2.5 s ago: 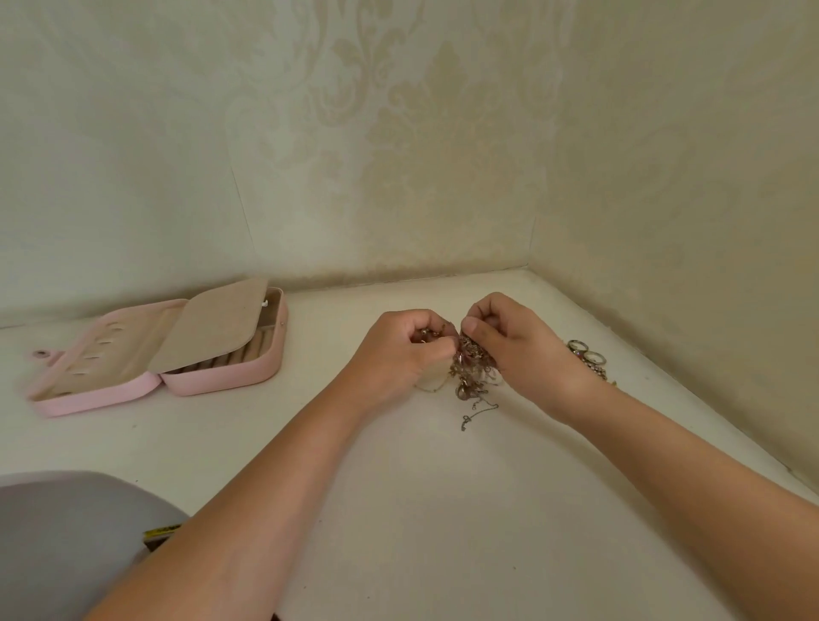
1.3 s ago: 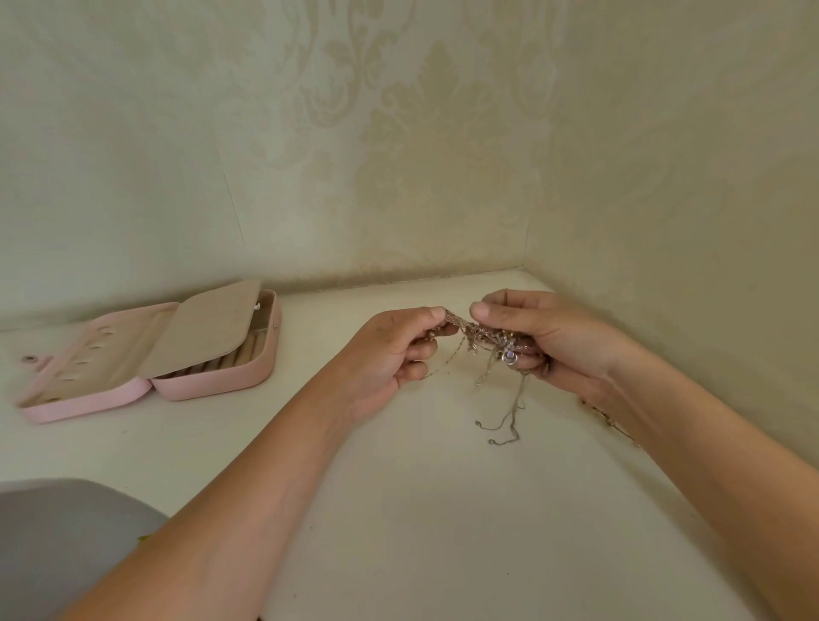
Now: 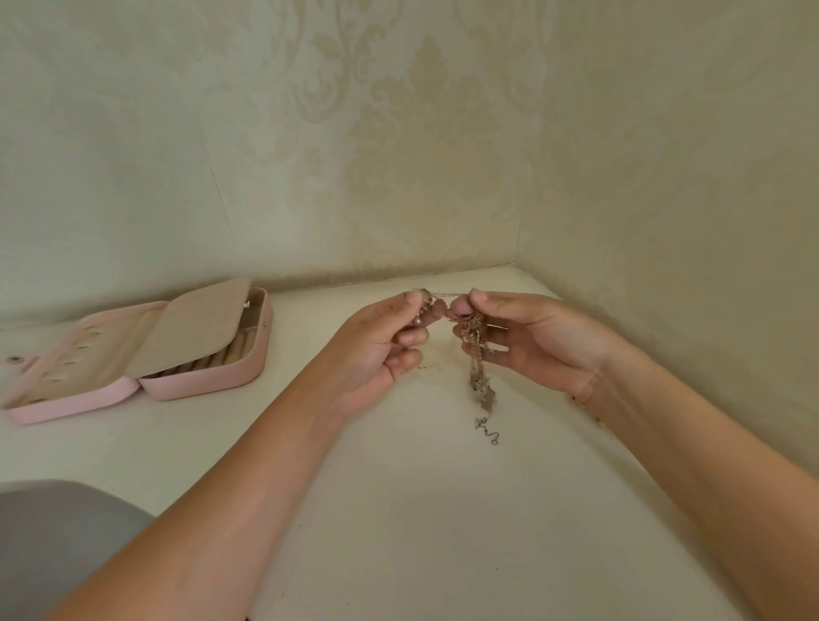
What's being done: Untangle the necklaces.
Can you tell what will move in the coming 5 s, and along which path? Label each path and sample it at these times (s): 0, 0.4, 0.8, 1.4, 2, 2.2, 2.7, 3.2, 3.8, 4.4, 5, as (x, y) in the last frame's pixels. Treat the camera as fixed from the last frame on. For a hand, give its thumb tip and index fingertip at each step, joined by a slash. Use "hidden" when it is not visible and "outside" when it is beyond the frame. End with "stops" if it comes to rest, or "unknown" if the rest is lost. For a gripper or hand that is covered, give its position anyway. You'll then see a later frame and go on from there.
tangled bunch of necklaces: (475, 343) (451, 347) (450, 343) (483, 338) (455, 333) (444, 355) (434, 357) (396, 355) (387, 383) (474, 330) (497, 317)
left hand: (427, 297)/(445, 305) (430, 305)/(433, 317) (425, 295)/(427, 300) (399, 279)/(417, 245) (405, 298)/(409, 242) (409, 306)/(409, 247) (391, 305)/(392, 248) (399, 277)/(429, 255) (339, 291)/(381, 248) (391, 245)/(466, 171) (477, 268)/(476, 244)
right hand: (467, 299)/(454, 310) (460, 299)/(458, 316) (460, 300)/(454, 323) (466, 335)/(473, 333) (449, 320)/(433, 311) (453, 352)/(435, 361) (486, 339)/(489, 354) (405, 331)/(392, 317) (414, 370)/(404, 371) (451, 321)/(468, 307) (482, 304)/(494, 295)

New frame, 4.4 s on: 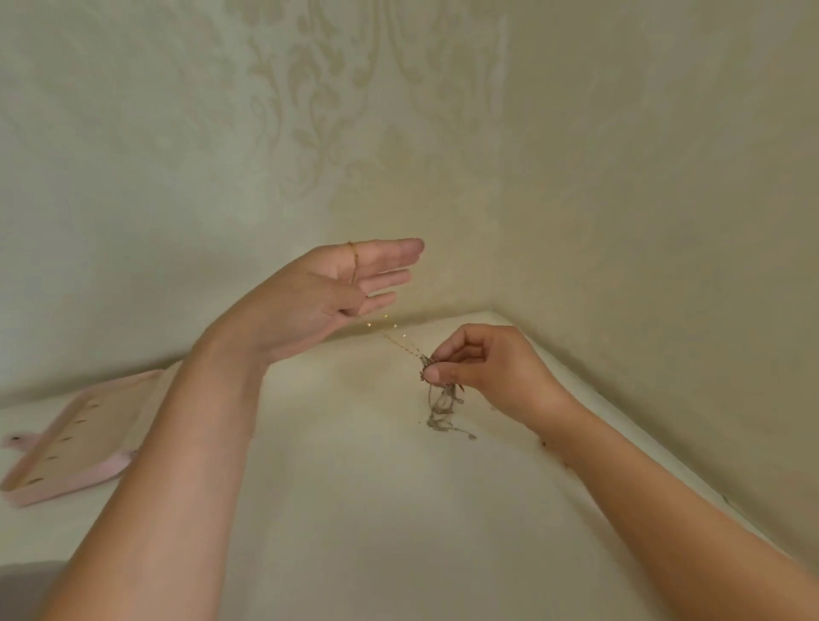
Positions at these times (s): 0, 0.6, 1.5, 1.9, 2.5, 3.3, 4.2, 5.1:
tangled bunch of necklaces: (440, 388) (467, 370) (459, 372) (450, 366) (465, 357) (459, 358) (466, 339) (458, 339)
left hand: (359, 319)/(421, 250) (446, 325)/(444, 303) (461, 350)/(455, 349) (453, 333)/(450, 339) (472, 344)/(454, 331) (457, 340)/(460, 342) (448, 301)/(442, 276) (374, 278)/(434, 328)
right hand: (422, 378)/(436, 365) (453, 357)/(462, 350) (449, 350)/(458, 347) (450, 343)/(456, 338) (462, 325)/(458, 321) (462, 327)/(453, 332) (467, 298)/(444, 299) (490, 281)/(498, 312)

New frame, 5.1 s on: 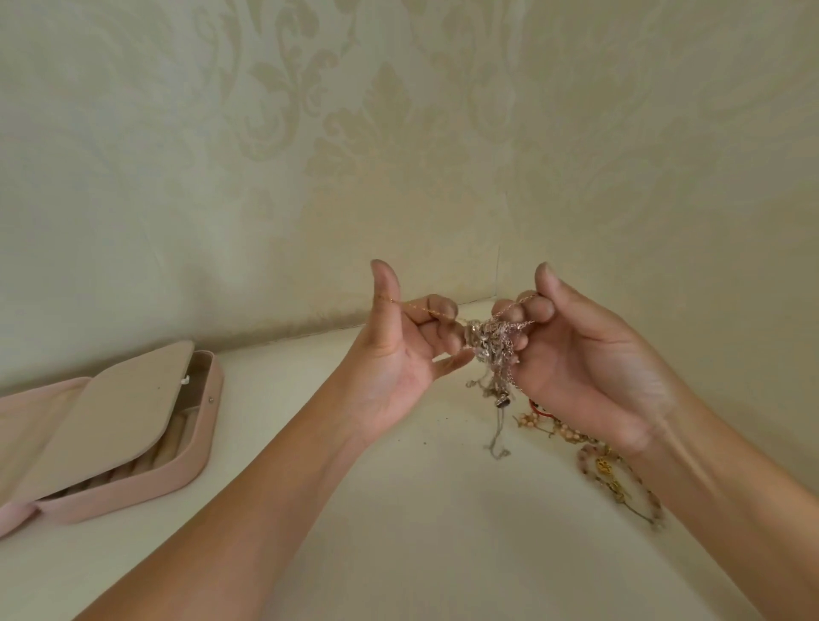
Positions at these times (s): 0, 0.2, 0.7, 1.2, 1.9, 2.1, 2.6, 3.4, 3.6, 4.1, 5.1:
tangled bunch of necklaces: (494, 348) (498, 358) (456, 364) (470, 351) (458, 438) (459, 431) (467, 398) (466, 414) (479, 377) (459, 393) (450, 392)
left hand: (376, 262)/(453, 331) (397, 285)/(476, 336) (447, 295)/(466, 309) (411, 294)/(449, 298) (399, 275)/(425, 276) (386, 269)/(417, 272) (422, 308)/(457, 316) (460, 346)/(467, 336) (468, 370)/(467, 337) (476, 432)/(446, 388) (474, 393)/(481, 334)
right hand: (543, 267)/(551, 311) (526, 279)/(503, 295) (505, 314)/(458, 322) (527, 299)/(511, 315) (427, 419)/(440, 412) (434, 399)/(439, 396) (454, 360)/(439, 363) (482, 349)/(483, 347) (511, 315)/(511, 318) (494, 330)/(484, 339) (456, 370)/(454, 367)

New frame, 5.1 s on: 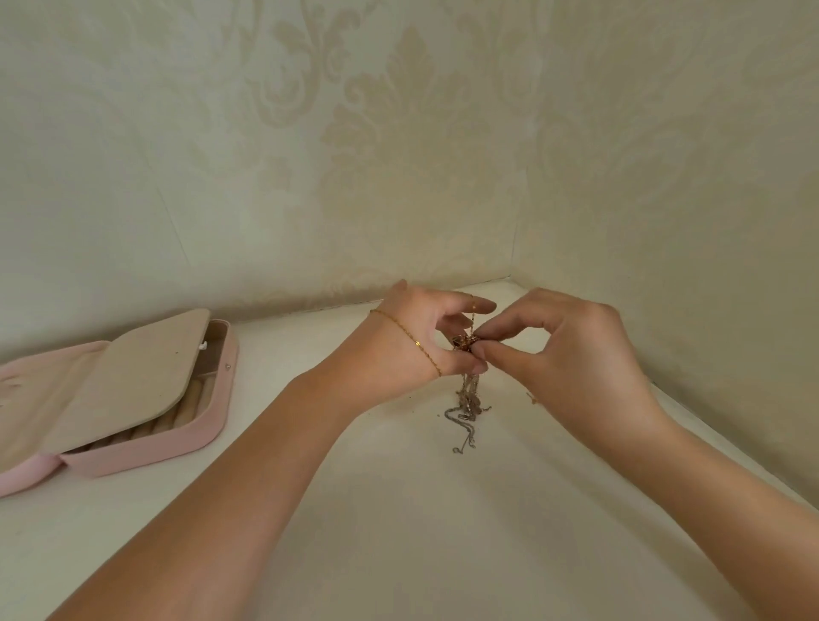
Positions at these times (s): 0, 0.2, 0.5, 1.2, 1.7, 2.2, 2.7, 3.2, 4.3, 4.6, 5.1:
tangled bunch of necklaces: (467, 365) (480, 359) (483, 354) (489, 338) (484, 343) (493, 343) (484, 352) (486, 360) (465, 349) (477, 346) (489, 343)
left hand: (491, 367)/(500, 309) (497, 348)/(503, 300) (491, 340)/(491, 327) (498, 322)/(496, 314) (494, 330)/(494, 331) (495, 329)/(493, 322) (495, 317)/(493, 334) (495, 323)/(489, 341) (474, 369)/(480, 339) (475, 277)/(460, 337) (496, 371)/(474, 344)
right hand: (474, 342)/(473, 339) (485, 330)/(487, 332) (486, 331)/(495, 332) (500, 312)/(502, 311) (491, 323)/(481, 316) (501, 313)/(492, 335) (492, 307)/(490, 329) (480, 331)/(483, 325) (471, 326)/(484, 312) (491, 325)/(483, 322) (500, 310)/(498, 306)

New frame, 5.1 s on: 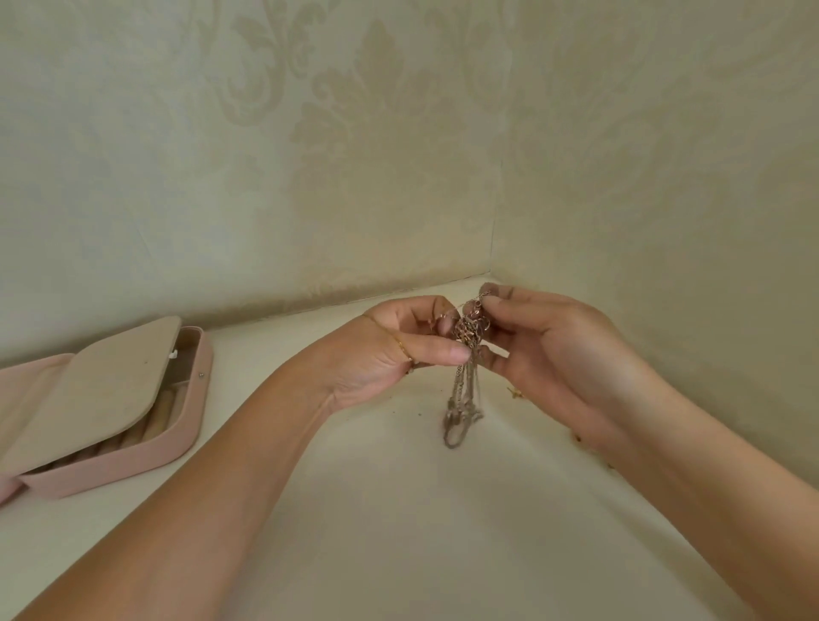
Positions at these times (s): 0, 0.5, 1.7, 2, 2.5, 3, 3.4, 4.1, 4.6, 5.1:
tangled bunch of necklaces: (466, 339) (467, 359) (451, 346) (460, 338) (454, 308) (464, 331) (451, 310) (459, 332) (465, 344) (472, 344)
left hand: (474, 367)/(450, 341) (449, 381)/(479, 340) (457, 390)/(475, 343) (460, 359)/(475, 319) (466, 339)/(456, 299) (474, 340)/(450, 331) (453, 312)/(438, 292) (455, 337)/(454, 306) (476, 352)/(483, 296) (493, 365)/(485, 265)
right hand: (476, 306)/(473, 302) (471, 340)/(468, 350) (479, 296)/(464, 312) (453, 346)/(445, 314) (471, 303)/(477, 310) (458, 323)/(463, 324) (470, 325)/(454, 327) (453, 313)/(460, 307) (468, 336)/(461, 321) (486, 341)/(482, 329)

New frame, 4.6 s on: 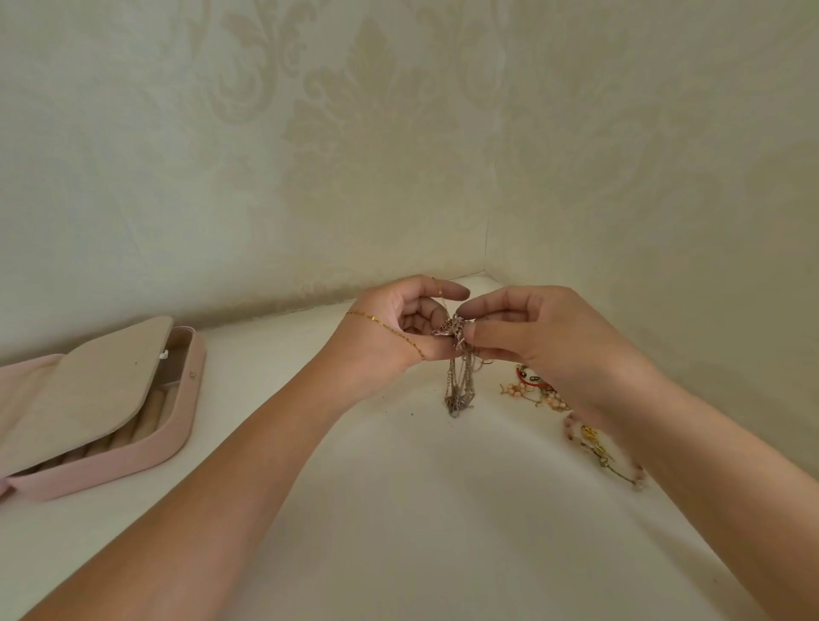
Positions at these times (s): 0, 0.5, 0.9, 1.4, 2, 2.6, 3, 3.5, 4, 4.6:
tangled bunch of necklaces: (457, 343) (464, 343) (471, 325) (467, 327) (454, 342) (445, 363) (455, 376) (471, 368) (470, 366) (457, 349)
left hand: (468, 352)/(474, 295) (485, 364)/(477, 264) (476, 305)/(449, 237) (467, 307)/(445, 230) (453, 316)/(451, 251) (464, 327)/(463, 269) (464, 356)/(463, 300) (465, 364)/(478, 300) (462, 355)/(484, 295) (454, 313)/(469, 273)
right hand: (460, 335)/(453, 320) (478, 340)/(473, 329) (479, 317)/(487, 317) (470, 313)/(460, 305) (460, 327)/(466, 329) (447, 339)/(460, 349) (461, 341)/(477, 348) (465, 318)/(475, 320) (464, 318)/(469, 329) (459, 320)/(458, 319)

